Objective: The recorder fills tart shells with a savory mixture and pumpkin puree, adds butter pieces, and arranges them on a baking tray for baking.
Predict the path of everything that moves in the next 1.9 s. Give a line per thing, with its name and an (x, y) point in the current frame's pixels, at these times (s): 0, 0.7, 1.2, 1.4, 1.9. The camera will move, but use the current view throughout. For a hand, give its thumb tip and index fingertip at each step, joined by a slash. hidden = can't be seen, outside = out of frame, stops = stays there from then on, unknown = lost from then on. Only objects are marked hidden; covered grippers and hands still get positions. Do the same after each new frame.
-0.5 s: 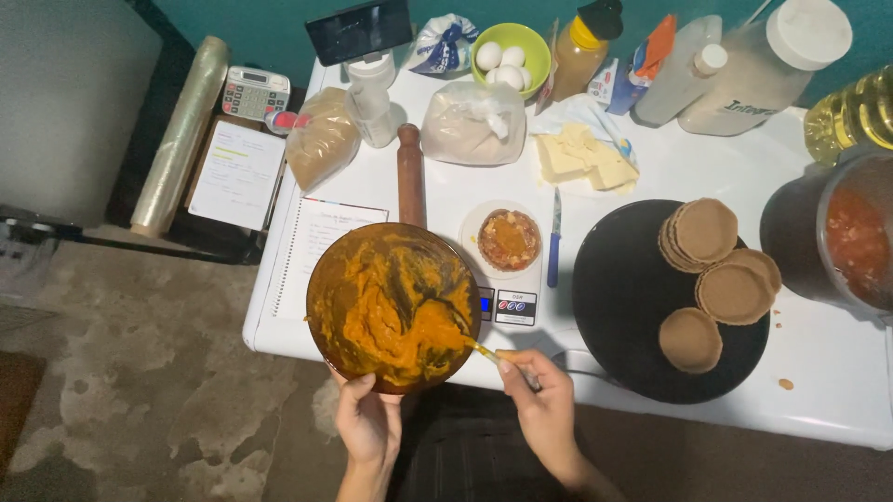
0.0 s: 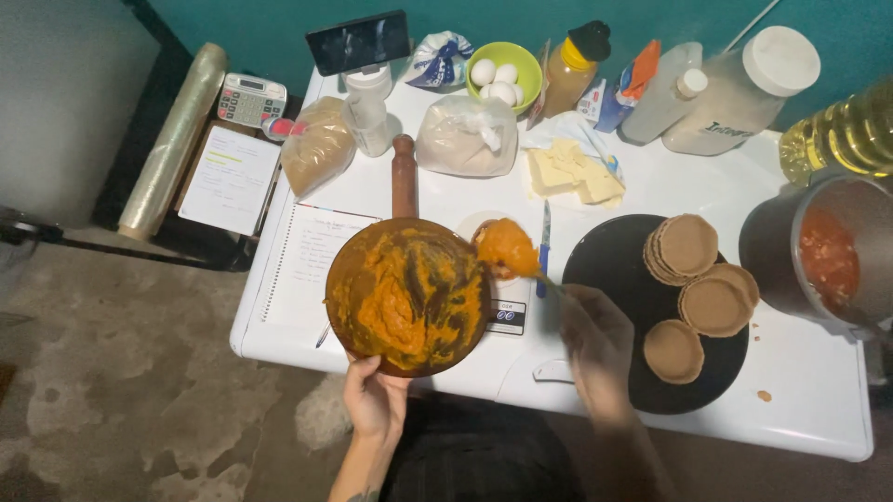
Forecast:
brown glass bowl of pumpkin puree: (407, 297) (335, 337) (322, 335) (317, 335) (361, 320)
puree-coated spoon: (534, 272) (532, 250) (546, 231) (557, 227) (568, 257)
left hand: (371, 357)/(365, 317) (301, 404)/(309, 363) (295, 407)/(301, 364) (290, 407)/(291, 362) (319, 388)/(327, 344)
right hand: (566, 302)/(559, 292) (546, 270)/(545, 263) (573, 251)/(569, 261) (590, 250)/(582, 251) (609, 299)/(600, 286)

